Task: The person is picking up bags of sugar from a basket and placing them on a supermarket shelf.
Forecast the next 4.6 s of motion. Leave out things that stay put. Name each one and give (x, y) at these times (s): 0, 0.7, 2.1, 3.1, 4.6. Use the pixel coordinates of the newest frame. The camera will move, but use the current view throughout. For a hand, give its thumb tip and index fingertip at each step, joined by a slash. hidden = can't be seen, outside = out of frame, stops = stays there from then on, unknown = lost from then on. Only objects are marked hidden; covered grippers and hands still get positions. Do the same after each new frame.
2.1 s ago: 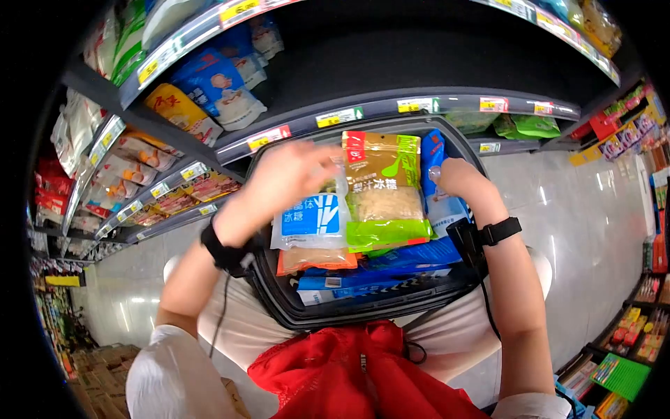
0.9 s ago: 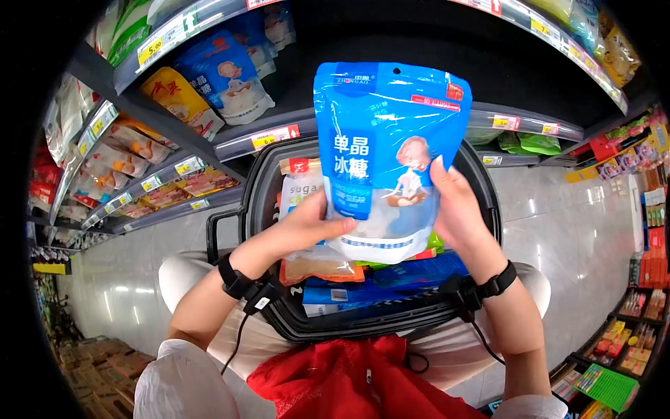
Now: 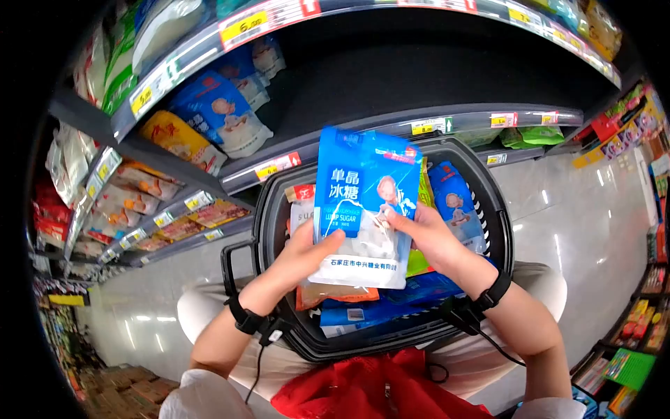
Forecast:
blue lump sugar bag with cartoon girl: (364, 207) (375, 121) hidden hidden (275, 72)
blue lump sugar bag with large white logo: (421, 290) (421, 290) (421, 290) (429, 286) (360, 211)
left hand: (346, 233)/(346, 215) (307, 197)/(312, 171) (264, 176)/(276, 160) (310, 194)/(324, 185) (333, 226)/(356, 218)
right hand: (388, 210)/(381, 201) (411, 128)/(408, 125) (314, 47)/(326, 39) (450, 284)/(456, 269) (406, 183)/(383, 179)

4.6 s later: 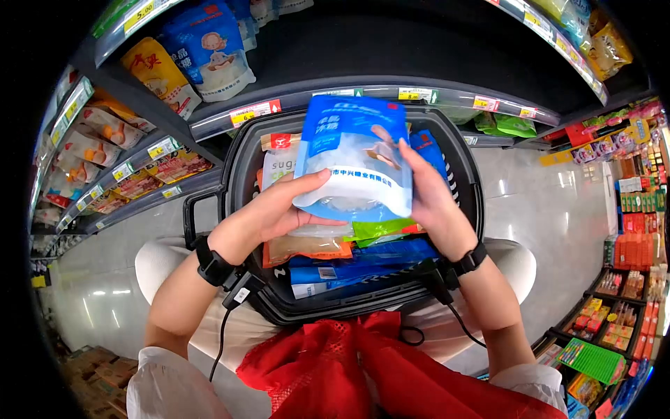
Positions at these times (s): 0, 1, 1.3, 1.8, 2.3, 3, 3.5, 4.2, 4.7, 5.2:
blue lump sugar bag with large white logo: (354, 157) (353, 166) (354, 175) (356, 162) (355, 172) (355, 172) (355, 172) (348, 198) (357, 153) (326, 11)
left hand: (327, 168)/(344, 166) (342, 203)/(340, 185) (340, 208)/(339, 190) (342, 194)/(341, 174) (341, 199)/(339, 185) (342, 199)/(339, 185) (342, 200)/(339, 183) (332, 175)/(334, 186) (331, 180)/(328, 160) (285, 131)/(292, 101)
right hand: (402, 137)/(376, 131) (368, 197)/(372, 177) (367, 199)/(366, 185) (371, 200)/(377, 178) (364, 203)/(374, 192) (364, 202)/(374, 189) (365, 201)/(366, 185) (370, 189)/(361, 191) (375, 170)/(383, 162) outside

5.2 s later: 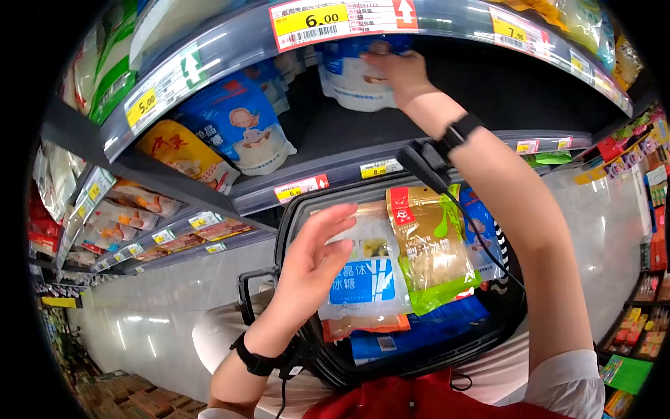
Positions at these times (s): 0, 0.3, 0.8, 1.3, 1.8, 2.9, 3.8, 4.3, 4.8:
blue lump sugar bag with large white logo: (361, 71) (319, 72) (309, 73) (303, 72) (312, 76) stops
blue lump sugar bag with cartoon girl: (403, 339) (403, 339) (403, 339) (403, 339) (403, 339) (425, 335) (402, 203) (430, 233) (426, 238)
left hand: (347, 242)/(349, 205) (318, 225)/(325, 199) (310, 228)/(318, 202) (307, 227)/(315, 202) (315, 214)/(324, 197) (397, 353)/(392, 343) (336, 238)/(356, 227) (396, 268)/(402, 253) (406, 286)/(407, 260)
right hand: (364, 51)/(374, 47) (319, 41)/(326, 40) (317, 38)/(316, 29) (316, 43)/(317, 33) (364, 59)/(361, 48) (445, 271)/(443, 265) (530, 193)/(489, 189) (466, 250)/(453, 223) (452, 268)/(454, 236)

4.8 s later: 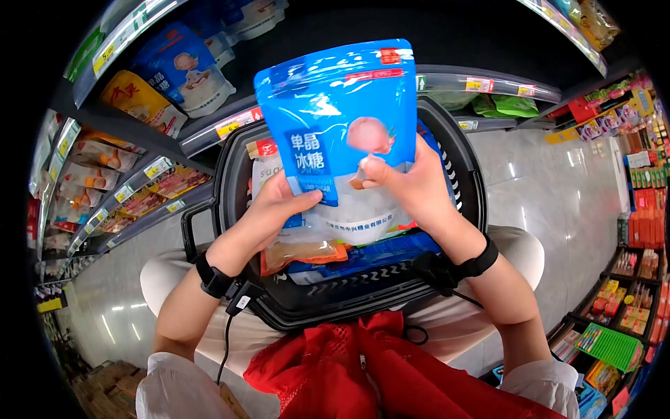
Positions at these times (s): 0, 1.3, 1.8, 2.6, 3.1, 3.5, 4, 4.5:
blue lump sugar bag with cartoon girl: (343, 145) (327, 170) (326, 169) (326, 171) (326, 171) (325, 170) (329, 180) (338, 29)
left hand: (321, 193)/(325, 169) (322, 204)/(324, 189) (322, 204)/(325, 190) (321, 204)/(325, 190) (322, 204)/(325, 191) (322, 205)/(325, 190) (316, 187)/(320, 185) (256, 140)/(269, 128)
right hand: (363, 163)/(369, 135) (345, 195)/(345, 170) (345, 196)/(347, 169) (345, 196)/(346, 172) (344, 196)/(346, 173) (345, 197)/(346, 170) (348, 182)/(345, 170) (346, 27)/(346, 21)

